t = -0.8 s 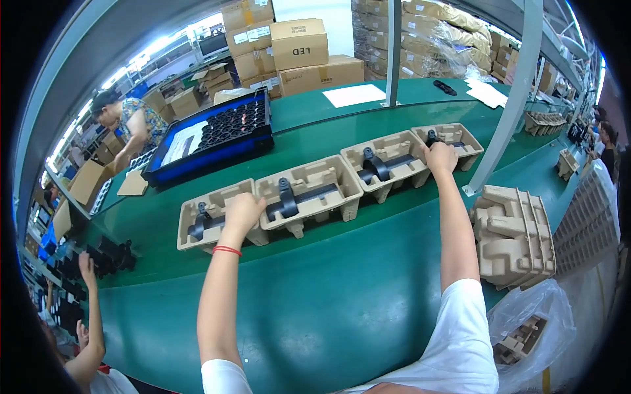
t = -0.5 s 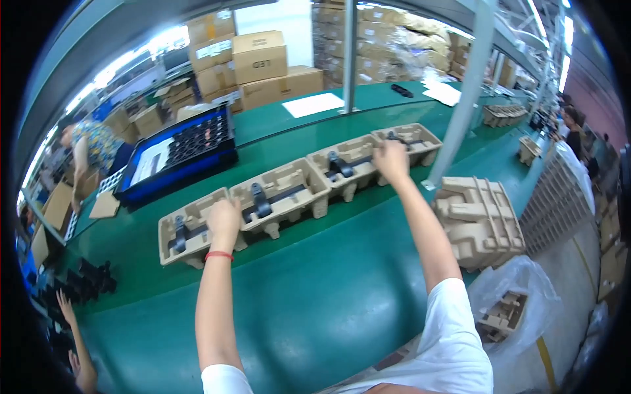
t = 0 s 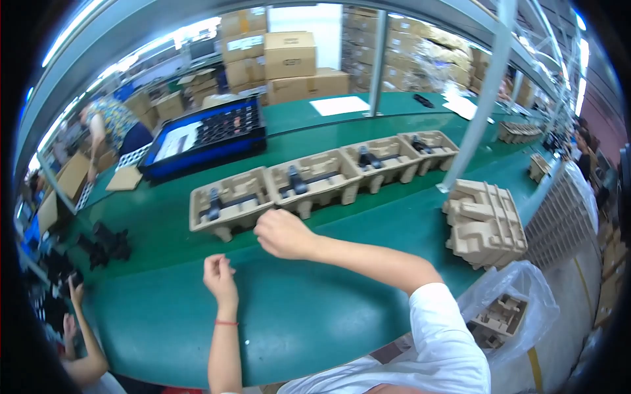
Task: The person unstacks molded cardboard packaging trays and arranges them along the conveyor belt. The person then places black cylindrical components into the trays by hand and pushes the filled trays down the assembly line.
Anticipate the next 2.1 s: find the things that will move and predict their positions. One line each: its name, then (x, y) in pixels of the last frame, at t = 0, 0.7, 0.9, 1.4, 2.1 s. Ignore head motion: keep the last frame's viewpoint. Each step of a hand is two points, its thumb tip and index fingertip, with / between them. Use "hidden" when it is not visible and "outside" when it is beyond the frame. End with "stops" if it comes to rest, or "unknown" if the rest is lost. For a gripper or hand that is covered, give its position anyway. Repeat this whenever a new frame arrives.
molded cardboard tray with black component: (232, 202) (242, 196) (260, 188) (342, 157) (411, 139)
molded cardboard tray with black component: (314, 181) (320, 177) (338, 172) (401, 149) (449, 137)
molded cardboard tray with black component: (383, 160) (374, 159) (394, 154) (440, 140) (473, 131)
molded cardboard tray with black component: (430, 148) (415, 147) (433, 144) (463, 135) hidden
left hand: (222, 257)/(224, 258) (210, 258)/(213, 257) (208, 259)/(211, 256) (212, 258)/(214, 255) (217, 256)/(221, 256)
right hand: (265, 239)/(265, 234) (200, 228)/(199, 217) (216, 216)/(215, 202) (305, 172)/(304, 160) (394, 145)/(390, 136)

